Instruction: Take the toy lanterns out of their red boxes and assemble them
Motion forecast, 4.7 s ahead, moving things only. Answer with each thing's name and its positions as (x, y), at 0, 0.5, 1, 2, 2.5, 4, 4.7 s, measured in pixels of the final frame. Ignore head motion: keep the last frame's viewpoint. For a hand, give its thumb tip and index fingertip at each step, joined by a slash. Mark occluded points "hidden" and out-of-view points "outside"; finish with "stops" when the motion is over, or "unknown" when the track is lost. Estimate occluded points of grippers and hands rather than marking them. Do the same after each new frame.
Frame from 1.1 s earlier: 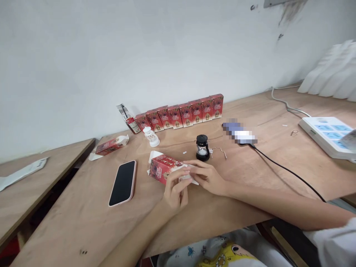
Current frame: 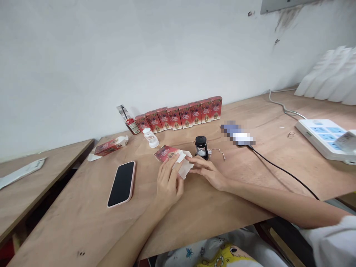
red lantern box: (171, 158) (173, 156) (168, 167) (167, 174) (167, 175) (168, 174) (179, 165)
left hand: (176, 175)/(185, 160) (185, 185)/(198, 171) (196, 187)/(204, 185) (189, 177)/(185, 163) (186, 177)/(185, 169) (190, 180)/(191, 170) (180, 174)/(165, 154)
right hand: (195, 170)/(187, 159) (192, 168)/(199, 170) (191, 175)/(191, 175) (195, 164)/(189, 161) (194, 173)/(189, 164) (191, 181)/(192, 167) (190, 184)/(186, 176)

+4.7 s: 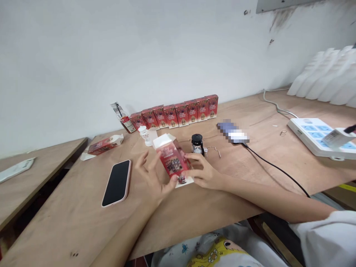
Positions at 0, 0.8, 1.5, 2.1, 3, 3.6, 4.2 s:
red lantern box: (175, 163) (172, 162) (164, 156) stops
black toy lantern: (197, 146) (197, 146) (194, 172) (200, 179) (202, 178) (204, 179) (212, 180)
left hand: (176, 172)/(161, 152) (177, 168)/(154, 150) (178, 170)/(179, 166) (176, 170)/(178, 169) stops
right hand: (186, 182)/(182, 174) (202, 143)/(206, 132) (197, 166)/(188, 164) (197, 164)/(188, 172) (195, 160)/(189, 178) (194, 161)/(192, 181) (199, 163)/(194, 181)

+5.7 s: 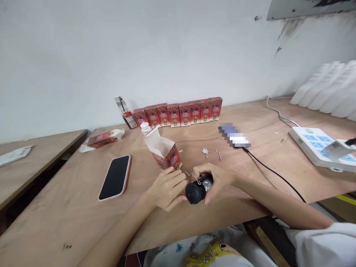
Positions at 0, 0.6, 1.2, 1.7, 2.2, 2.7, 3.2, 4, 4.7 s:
black toy lantern: (200, 188) (203, 185) (206, 183) (193, 174) (193, 167) (204, 144) (184, 133) (168, 143) (165, 145)
left hand: (188, 198)/(184, 190) (187, 193)/(178, 189) (175, 180)/(181, 181) (183, 193)/(196, 191) (173, 160)/(155, 143) (175, 163)/(156, 152) (178, 166)/(158, 155) (176, 165)/(159, 153) (175, 164)/(158, 151)
right hand: (208, 211)/(203, 184) (200, 192)/(194, 183) (209, 193)/(194, 179) (194, 189)/(183, 165) (191, 187)/(185, 154) (208, 134)/(196, 140) (190, 124)/(183, 126) (169, 155)/(166, 132) (168, 155)/(160, 140)

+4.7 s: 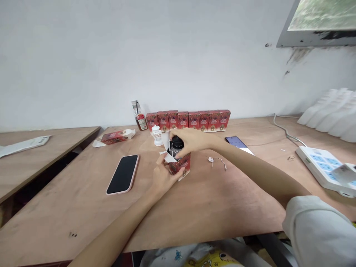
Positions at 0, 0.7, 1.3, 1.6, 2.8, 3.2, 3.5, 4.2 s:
red lantern box: (177, 163) (184, 162) (184, 168) (185, 168) (203, 138) (194, 130) (187, 127) (184, 127)
black toy lantern: (176, 148) (186, 157) hidden hidden hidden hidden hidden hidden
left hand: (182, 168)/(168, 153) (185, 173)/(176, 152) (183, 173)/(181, 155) (184, 173)/(181, 155) (188, 181)/(187, 166) stops
right hand: (178, 157)/(172, 143) (187, 160)/(178, 160) (185, 149)/(183, 132) (184, 159)/(173, 147) (198, 149)/(201, 131) (194, 127)/(194, 125) (187, 136)/(191, 129) (185, 142)/(187, 135)

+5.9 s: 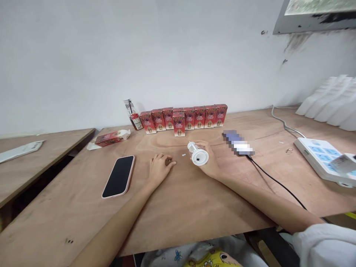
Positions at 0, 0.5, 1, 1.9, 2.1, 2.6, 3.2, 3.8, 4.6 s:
white toy lantern: (197, 154) (195, 155) (189, 165) (190, 165) (190, 165) (192, 160) stops
tiny button battery: hidden (172, 159) (182, 163) (188, 166) hidden hidden hidden hidden hidden
tiny button battery: hidden hidden hidden hidden hidden hidden (173, 156) (188, 162) hidden
left hand: (174, 160)/(172, 159) (172, 157)/(172, 162) (180, 164)/(183, 165) (185, 166)/(185, 166) (182, 164)/(183, 162) (171, 160)/(169, 159) (171, 156)/(170, 158) (186, 163)/(187, 163) (167, 159)/(168, 160)
right hand: (192, 157)/(196, 145) (191, 160)/(192, 146) (182, 168)/(189, 151) (182, 170)/(189, 153) (182, 170)/(190, 152) (185, 165)/(194, 150) (185, 166)/(193, 150) stops

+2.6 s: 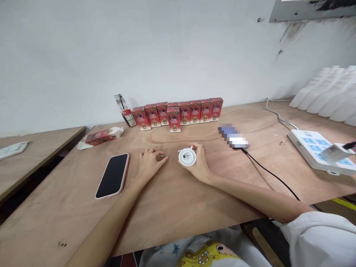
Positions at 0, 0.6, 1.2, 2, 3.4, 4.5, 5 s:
white toy lantern: (187, 156) (187, 157) (185, 159) (186, 158) (186, 159) (201, 144) (202, 143)
tiny button battery: hidden (168, 153) (183, 159) hidden hidden hidden hidden
tiny button battery: hidden hidden hidden (164, 156) (183, 158) hidden hidden
left hand: (166, 157)/(165, 157) (167, 153)/(165, 155) (181, 160)/(183, 160) (162, 156)/(163, 157) (181, 161)/(182, 161) (179, 160)/(181, 152) (190, 148)/(189, 147)
right hand: (180, 162)/(190, 146) (181, 162)/(189, 147) (179, 164)/(185, 148) (180, 165)/(187, 147) (180, 163)/(186, 148) (192, 147)/(205, 134) unknown

